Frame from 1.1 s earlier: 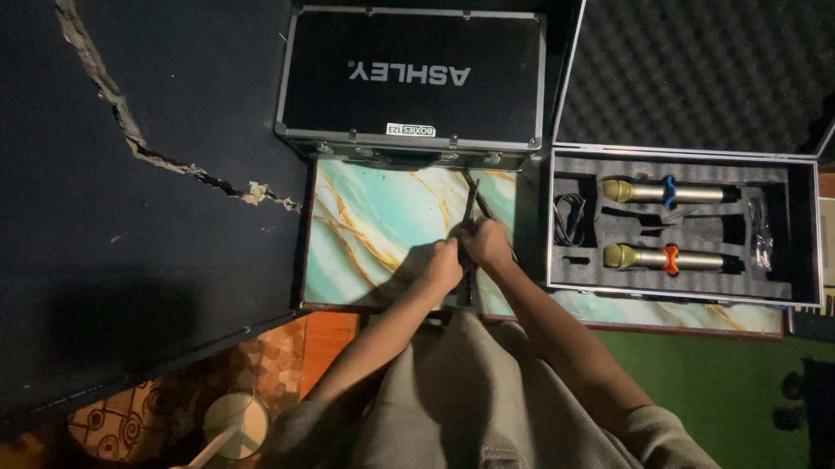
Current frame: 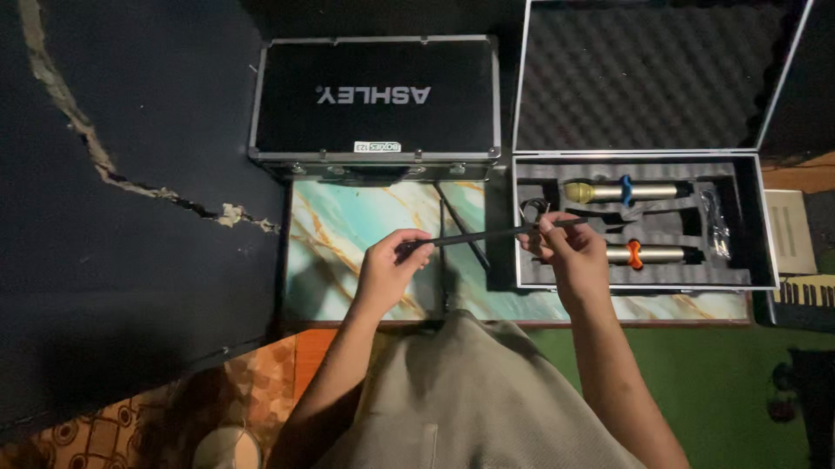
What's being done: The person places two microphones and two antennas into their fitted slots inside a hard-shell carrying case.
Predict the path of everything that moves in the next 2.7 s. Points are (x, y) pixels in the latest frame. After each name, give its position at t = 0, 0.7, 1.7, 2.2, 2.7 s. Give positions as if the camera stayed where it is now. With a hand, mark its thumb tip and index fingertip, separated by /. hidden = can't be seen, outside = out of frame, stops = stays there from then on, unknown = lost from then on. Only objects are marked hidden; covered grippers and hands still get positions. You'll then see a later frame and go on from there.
black rod antenna: (491, 234) (560, 248) (618, 254) (659, 230) (657, 224)
left hand: (428, 249)/(429, 239) (474, 250)/(483, 242) (535, 242)/(544, 242) (584, 234)/(585, 225) (608, 226)/(604, 218)
right hand: (547, 222)/(543, 219) (651, 243)/(638, 237) (709, 260)/(696, 255) (746, 226)/(738, 223) (716, 224)/(716, 218)

